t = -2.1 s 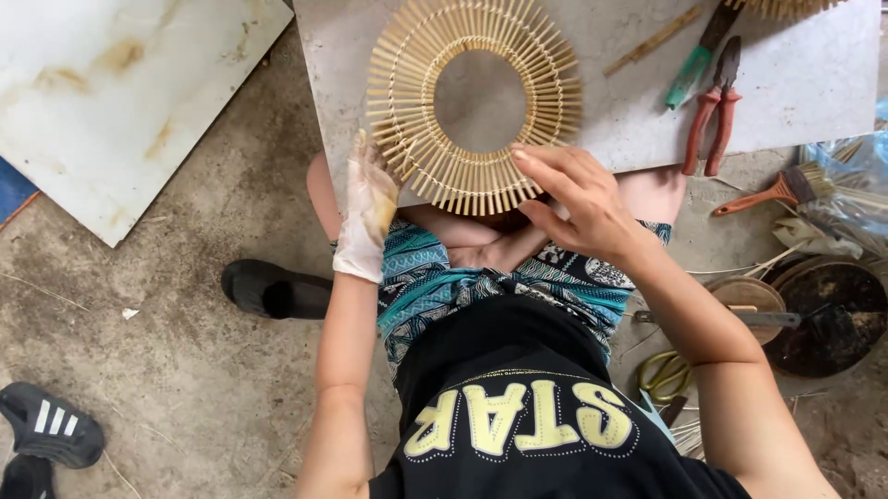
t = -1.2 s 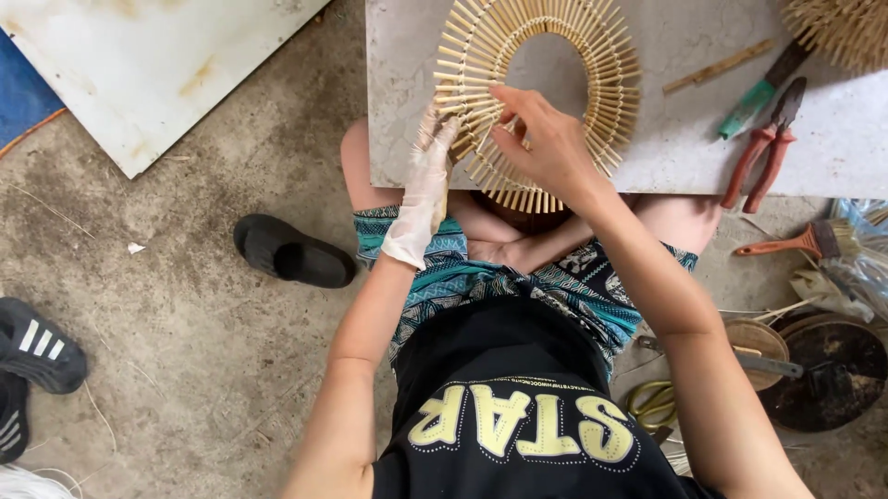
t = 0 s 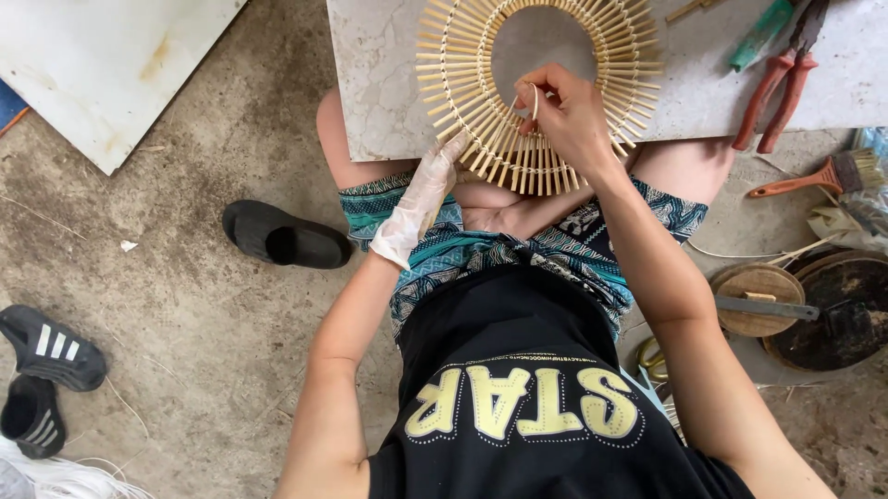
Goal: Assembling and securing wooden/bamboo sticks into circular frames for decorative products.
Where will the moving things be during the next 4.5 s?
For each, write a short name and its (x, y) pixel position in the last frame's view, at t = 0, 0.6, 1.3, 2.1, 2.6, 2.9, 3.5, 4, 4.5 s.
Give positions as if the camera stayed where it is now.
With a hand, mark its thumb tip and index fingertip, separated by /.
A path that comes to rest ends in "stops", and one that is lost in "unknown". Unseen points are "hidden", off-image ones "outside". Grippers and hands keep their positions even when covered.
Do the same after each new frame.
circular bamboo stick frame: (540, 69) (547, 53) (561, 49) (541, 30) (538, 31) (530, 33) (531, 26) (520, 63) (530, 11)
thin pale binding strip: (536, 101) (577, 60) (567, 100) hidden hidden hidden hidden hidden (534, 135)
left hand: (462, 135)/(474, 120) (490, 137)/(484, 103) (488, 118)/(492, 108) (503, 130)/(512, 129) (497, 131)/(505, 128) (493, 131)/(504, 128) (497, 128)/(503, 117) (462, 114)/(466, 97) (500, 105)/(503, 92)
right hand: (525, 84)/(524, 88) (561, 59)/(555, 65) (548, 90)/(546, 91) (545, 129)/(544, 119) (539, 117)/(516, 115) (538, 116)/(511, 115) (546, 174)/(537, 168) (519, 121)/(502, 108) (550, 166)/(567, 162)

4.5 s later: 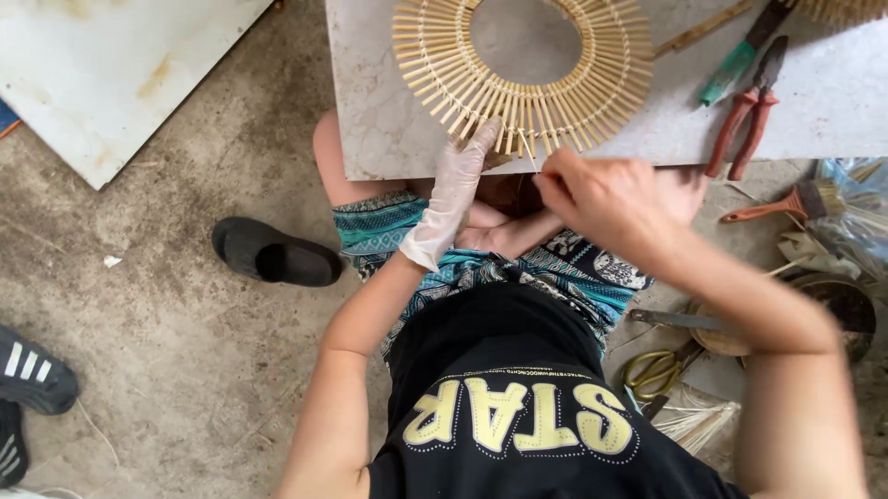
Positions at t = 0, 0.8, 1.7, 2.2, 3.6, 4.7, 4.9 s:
circular bamboo stick frame: (523, 42) (527, 37) (509, 55) (505, 62) (503, 58) (522, 61) (510, 63)
left hand: (495, 126)/(497, 114) (488, 121)/(490, 110) (470, 140)/(485, 138) (467, 143)/(486, 146) (466, 142)/(468, 129) (478, 140)/(491, 138) (470, 143)/(481, 142)
right hand: (543, 181)/(559, 178) (538, 188)/(535, 172) (519, 142)/(515, 136) (516, 150)/(513, 142) (522, 146)/(513, 132) (525, 154)/(519, 152) (510, 158)/(505, 149)

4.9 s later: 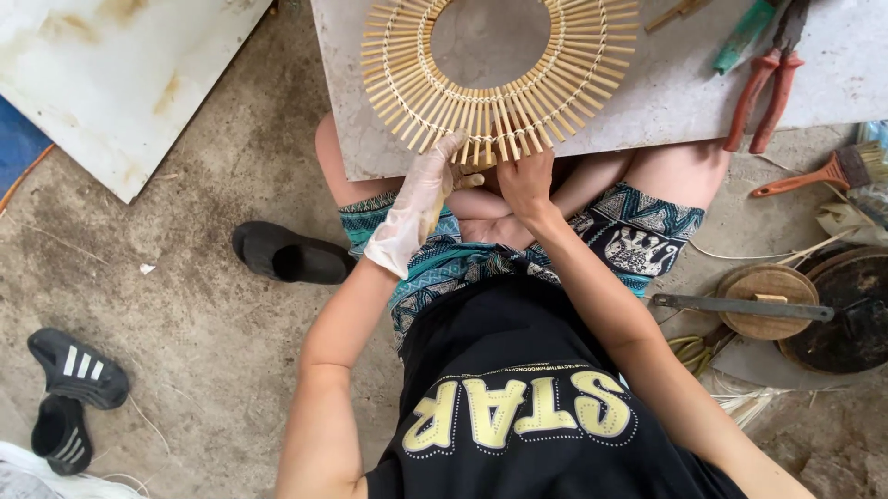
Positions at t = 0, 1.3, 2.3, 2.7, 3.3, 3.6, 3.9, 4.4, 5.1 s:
circular bamboo stick frame: (495, 44) (449, 108) (434, 101) (440, 101) (477, 96) (516, 119) (511, 122) (515, 123) (518, 134)
left hand: (457, 133)/(472, 130) (352, 150)/(378, 124) (351, 138)/(371, 119) (367, 140)/(379, 128) (385, 157)/(398, 142) (358, 171)/(356, 156) (494, 104)/(478, 41) (513, 87)/(531, 14) (507, 94)/(494, 27)
right hand: (504, 145)/(498, 136) (388, 146)/(392, 133) (384, 134)/(387, 124) (383, 130)/(386, 121) (437, 145)/(452, 121) (493, 190)/(493, 169) (551, 65)/(554, 59) outside (509, 8)/outside

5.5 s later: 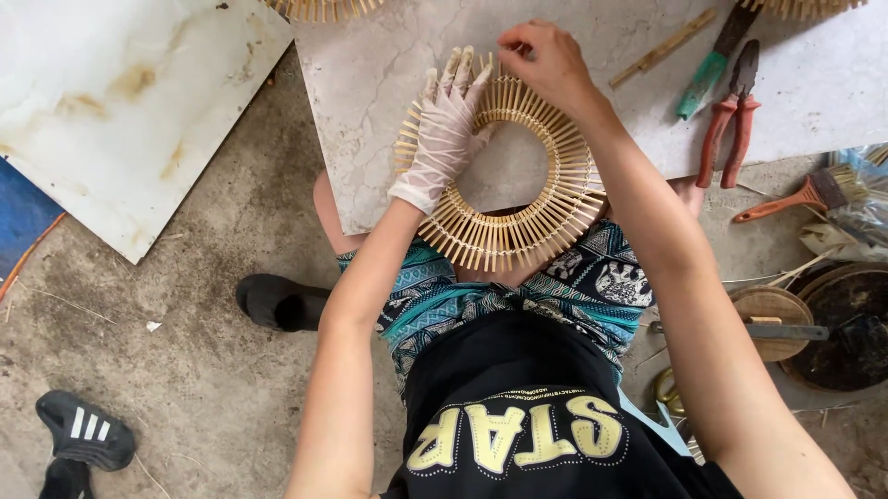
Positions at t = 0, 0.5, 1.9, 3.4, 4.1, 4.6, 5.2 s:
circular bamboo stick frame: (502, 166) (509, 163) (501, 160) (511, 155) stops
left hand: (497, 127)/(487, 59) (502, 124)/(487, 58) (496, 128)/(505, 59) (526, 121)/(544, 55) (530, 119)/(553, 65) (504, 124)/(492, 52) (521, 118)/(526, 47)
right hand: (503, 54)/(503, 42) (507, 39)/(501, 28) (528, 55)/(528, 46) (571, 53)/(574, 49) (581, 60)/(579, 52) (541, 36)/(542, 26) (547, 42)/(545, 34)

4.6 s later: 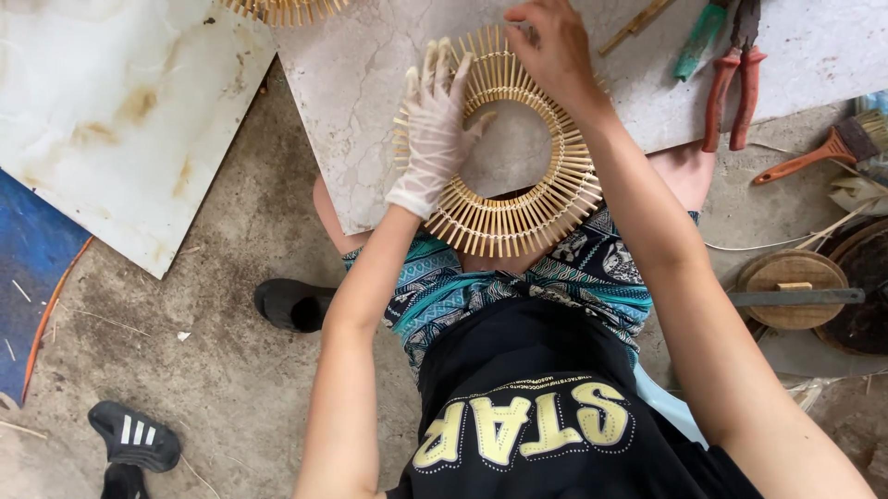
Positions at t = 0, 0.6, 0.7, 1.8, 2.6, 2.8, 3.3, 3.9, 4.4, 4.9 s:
circular bamboo stick frame: (499, 146) (500, 149) (501, 149) (498, 161) (497, 161) (496, 157) (494, 161) (498, 164) stops
left hand: (489, 120)/(466, 50) (506, 113)/(499, 40) (506, 112)/(507, 40) (485, 129)/(452, 69) (488, 125)/(476, 58) (488, 121)/(466, 56) (491, 123)/(466, 57) (485, 130)/(450, 62) (487, 130)/(466, 60) (480, 142)/(445, 81)
right hand: (514, 26)/(515, 16) (523, 30)/(521, 22) (522, 34)/(523, 27) (484, 35)/(481, 32) (484, 48)/(493, 48) (487, 40)/(494, 34) (495, 48)/(485, 43) (472, 54)/(469, 46) (490, 53)/(483, 44) (493, 57)/(489, 44)

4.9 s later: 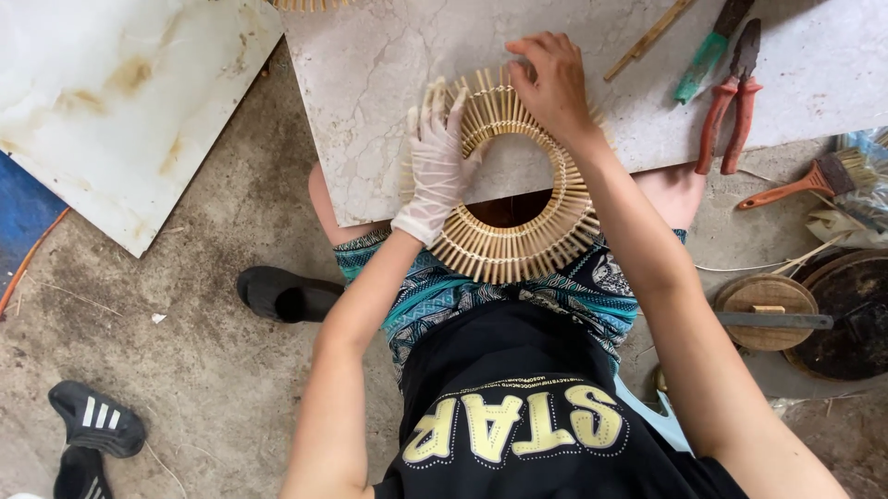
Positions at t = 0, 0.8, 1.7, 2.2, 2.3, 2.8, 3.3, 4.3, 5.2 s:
circular bamboo stick frame: (506, 176) (502, 182) (497, 194) (499, 184) (501, 184) (502, 182) (505, 179) (509, 177) (517, 173)
left hand: (491, 146)/(463, 83) (500, 147)/(485, 79) (493, 154)/(481, 95) (488, 149)/(460, 91) (490, 149)/(459, 91) (495, 140)/(469, 79) (496, 137)/(470, 77) (507, 141)/(509, 77) (505, 129)/(483, 73)
right hand: (513, 64)/(510, 51) (501, 71)/(503, 68) (495, 85)/(489, 74) (520, 61)/(514, 46) (520, 58)/(515, 49) (482, 72)/(479, 69) (487, 70)/(485, 65) (530, 72)/(527, 64) (502, 61)/(493, 58)

